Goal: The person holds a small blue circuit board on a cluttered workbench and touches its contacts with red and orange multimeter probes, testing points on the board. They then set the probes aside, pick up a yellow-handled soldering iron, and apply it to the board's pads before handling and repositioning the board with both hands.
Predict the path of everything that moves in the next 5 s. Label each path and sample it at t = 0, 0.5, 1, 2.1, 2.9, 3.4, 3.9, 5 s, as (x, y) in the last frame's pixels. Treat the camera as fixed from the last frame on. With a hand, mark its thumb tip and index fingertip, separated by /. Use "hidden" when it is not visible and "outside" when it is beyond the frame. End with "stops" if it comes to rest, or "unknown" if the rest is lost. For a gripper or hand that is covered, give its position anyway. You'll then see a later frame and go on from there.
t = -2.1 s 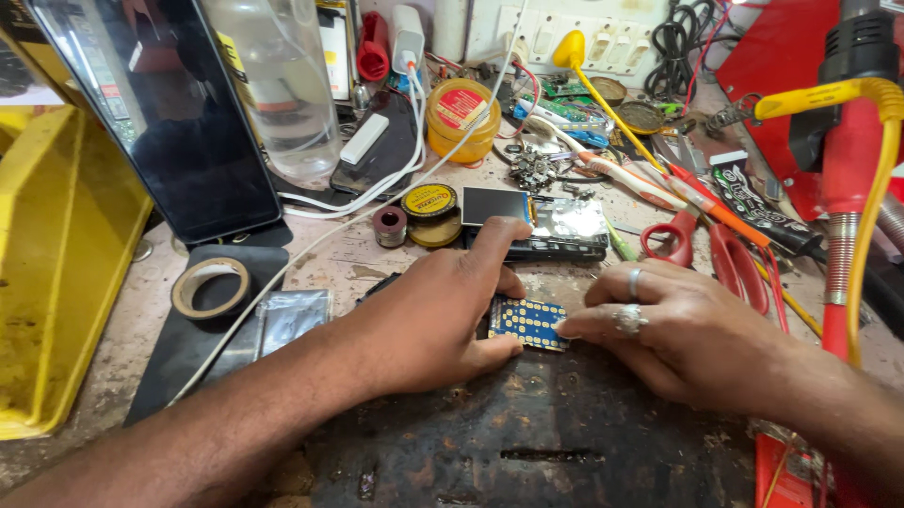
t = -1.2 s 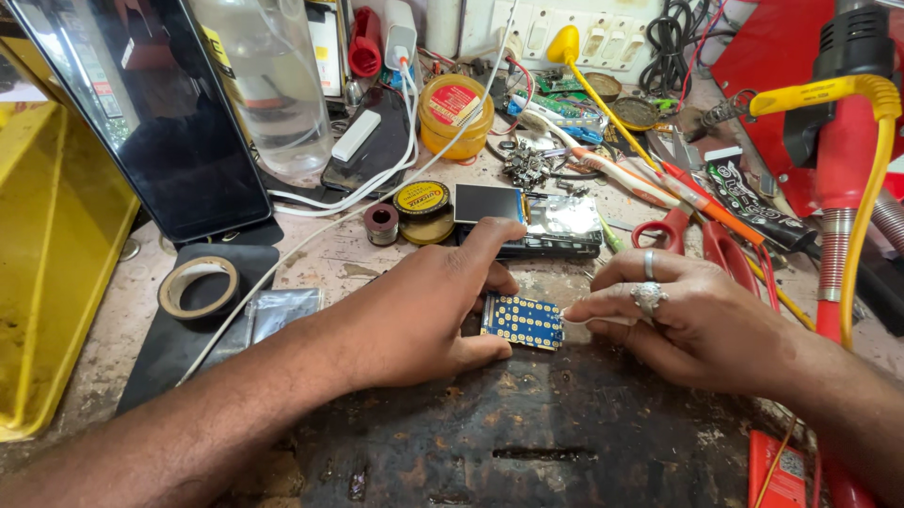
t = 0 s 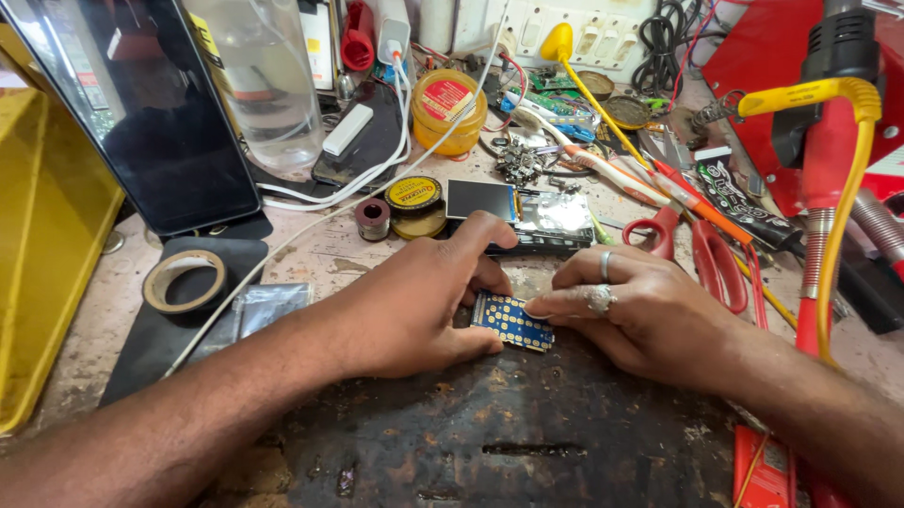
left hand: (500, 345)/(509, 243) (498, 347)/(504, 244) (492, 345)/(502, 242) (499, 350)/(508, 247) (502, 347)/(507, 243) (499, 348)/(508, 243) (502, 345)/(511, 240) (504, 349)/(518, 216)
right hand: (574, 323)/(537, 311) (572, 322)/(540, 311) (595, 317)/(564, 305) (575, 325)/(523, 304) (576, 321)/(531, 303) (577, 327)/(520, 301) (575, 302)/(528, 286) (565, 322)/(514, 296)

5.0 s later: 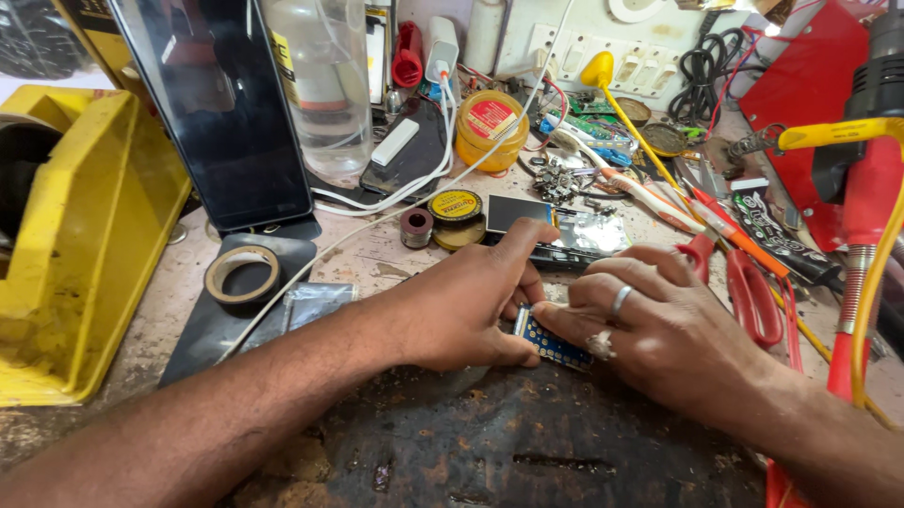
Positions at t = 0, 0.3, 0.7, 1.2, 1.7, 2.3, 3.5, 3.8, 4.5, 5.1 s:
left hand: (531, 365)/(552, 235) (534, 366)/(553, 230) (530, 364)/(551, 225) (529, 362)/(551, 222) (531, 364)/(552, 233) (530, 363)/(549, 235) (527, 363)/(540, 252) (530, 361)/(545, 251) (535, 364)/(551, 249) (527, 362)/(543, 248)
right hand: (594, 343)/(544, 314) (595, 342)/(546, 313) (595, 342)/(547, 317) (595, 340)/(546, 318) (589, 350)/(542, 327) (603, 322)/(554, 302) (629, 363)/(564, 334) (634, 358)/(569, 332) (620, 355)/(554, 323) (650, 365)/(587, 341)

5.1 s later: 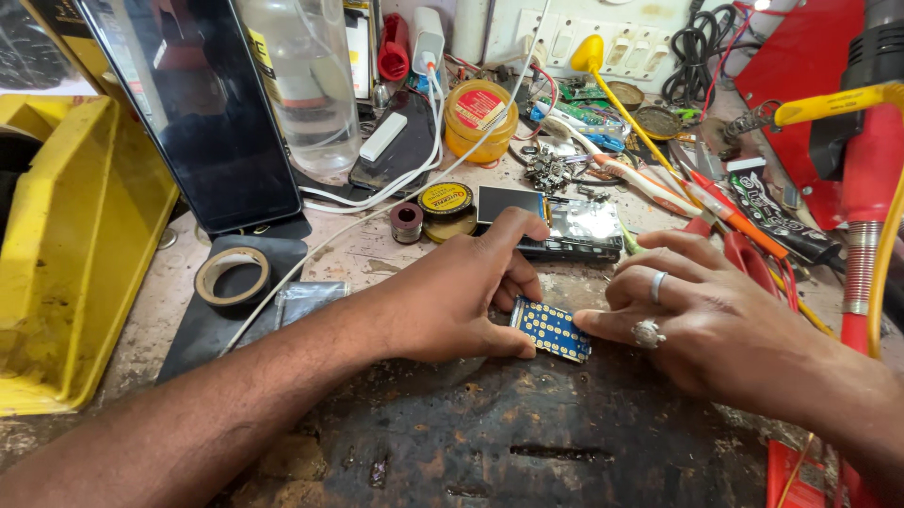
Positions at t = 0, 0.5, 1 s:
right hand: (650, 352)/(586, 330) (632, 336)/(597, 317) (633, 350)/(595, 332)

